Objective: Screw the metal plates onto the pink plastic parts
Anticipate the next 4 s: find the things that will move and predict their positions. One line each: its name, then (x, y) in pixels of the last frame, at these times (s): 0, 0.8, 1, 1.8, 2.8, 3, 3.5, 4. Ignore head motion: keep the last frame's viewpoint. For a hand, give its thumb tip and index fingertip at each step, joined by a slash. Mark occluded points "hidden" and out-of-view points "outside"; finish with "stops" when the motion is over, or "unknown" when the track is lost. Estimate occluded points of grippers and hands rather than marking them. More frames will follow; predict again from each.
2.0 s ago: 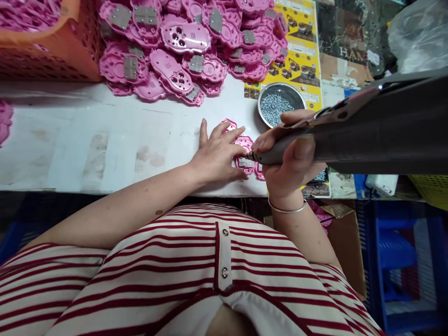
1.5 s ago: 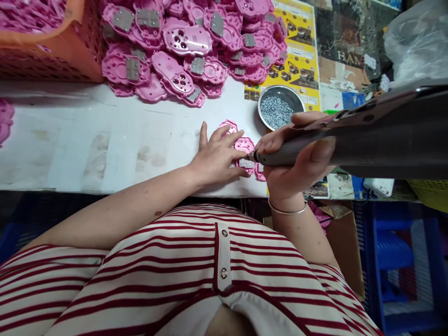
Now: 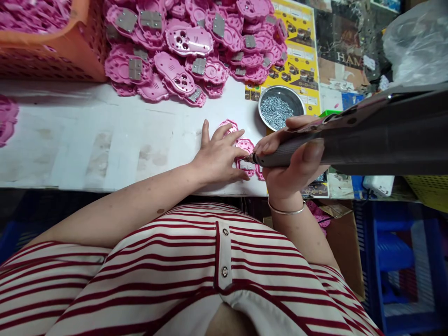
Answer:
gray electric screwdriver: (357, 138) (363, 121) (372, 136) (416, 205) (386, 190) (385, 189) (382, 188) (378, 190)
pink plastic shell with metal plate: (245, 158) (245, 158) (245, 158) (256, 155) hidden hidden hidden hidden
pink plastic shell with metal plate: (260, 170) (260, 170) (260, 170) (277, 170) hidden hidden hidden hidden
left hand: (249, 175)/(248, 159) (248, 174)/(247, 160) (249, 177)/(247, 158) (266, 180)/(264, 159) (225, 156)/(234, 155) (228, 156)/(235, 148) (229, 173)/(234, 166) (224, 174)/(219, 177)
right hand: (305, 141)/(287, 124) (279, 140)/(259, 132) unknown

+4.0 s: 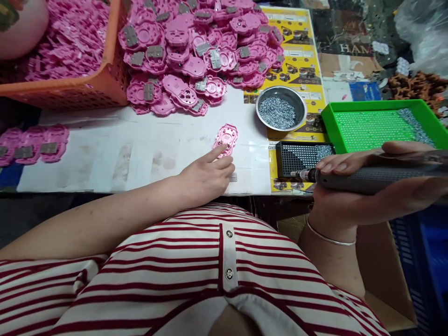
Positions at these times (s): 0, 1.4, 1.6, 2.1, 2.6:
gray electric screwdriver: (382, 175) (375, 173) (390, 174) (412, 141) (401, 123)
pink plastic shell: (225, 141) (228, 141) (227, 142) (266, 162) (265, 157)
small metal plate: (233, 177) (226, 146) (224, 148) (261, 169) (261, 169)
left hand: (228, 174)/(224, 179) (222, 149)/(230, 141) (224, 148)/(225, 144) (260, 168)/(259, 164) (260, 166)/(256, 164)
right hand: (435, 168)/(390, 144) (425, 168)/(386, 143) (447, 171)/(411, 145) (410, 134)/(377, 116) (371, 120)/(351, 108)

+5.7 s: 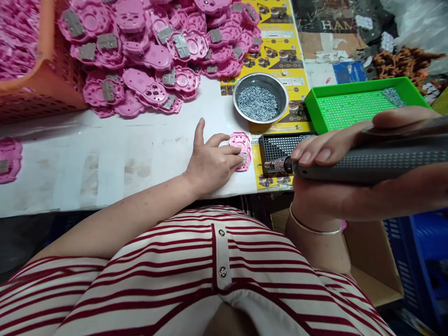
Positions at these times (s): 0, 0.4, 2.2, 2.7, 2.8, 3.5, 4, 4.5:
small metal plate: (242, 159) (243, 159) (200, 177) (190, 182) (190, 183) (245, 139) (247, 162) (238, 172)
left hand: (242, 158)/(242, 162) (244, 156)/(247, 158) (199, 175)/(202, 177) (177, 195)/(185, 200) (183, 197)/(191, 199) (245, 137)/(240, 144) (248, 167)/(248, 166) (236, 179)/(238, 177)

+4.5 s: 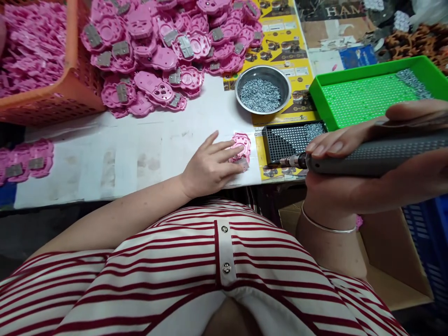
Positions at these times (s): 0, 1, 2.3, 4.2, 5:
gray electric screwdriver: (374, 154) (369, 152) (374, 149) (344, 121) (343, 97)
left hand: (240, 171)/(243, 170) (241, 171)/(240, 173) (239, 160)/(241, 164) (244, 163)/(244, 167) (242, 163)/(246, 167)
right hand: outside/(394, 108) (436, 117)/(389, 102) (390, 129)/(395, 104) (327, 128)/(305, 106) (270, 117)/(248, 111)

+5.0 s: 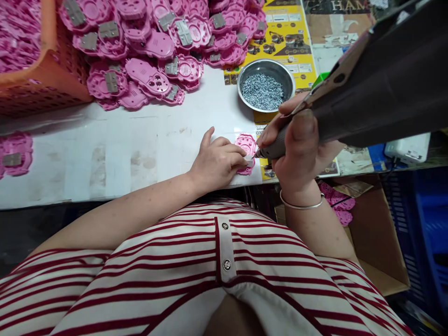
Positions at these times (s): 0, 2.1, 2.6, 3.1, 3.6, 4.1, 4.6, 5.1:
gray electric screwdriver: (357, 101) (359, 142) (353, 141) (356, 133) (354, 116) (402, 108) (389, 94) (369, 123)
left hand: (242, 162)/(246, 166) (245, 175)/(246, 150) (247, 170)/(248, 150) (246, 171)/(247, 150) (246, 169)/(245, 154) (250, 165)/(250, 148) stops
right hand: (280, 119)/(252, 109) (357, 150)/(304, 116) (335, 145)/(297, 118) (321, 142)/(284, 120) (284, 142)/(268, 124) (424, 85)/(367, 72) (374, 86)/(347, 77) (399, 117)/(375, 87)

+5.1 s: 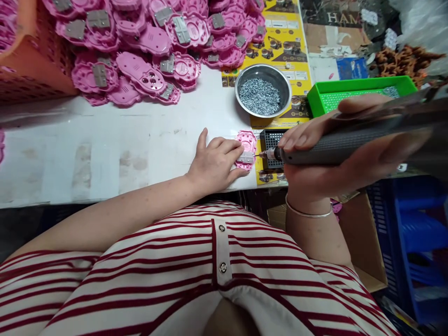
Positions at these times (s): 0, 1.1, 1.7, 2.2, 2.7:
gray electric screwdriver: (364, 140) (345, 128) (346, 125) (368, 122) (395, 117)
left hand: (247, 169)/(245, 150) (248, 169)/(245, 149) (243, 159)/(245, 150) (247, 166)/(245, 151) (248, 170)/(245, 152)
right hand: (392, 136)/(373, 107) (322, 125)/(287, 111) (319, 127)/(286, 114) unknown

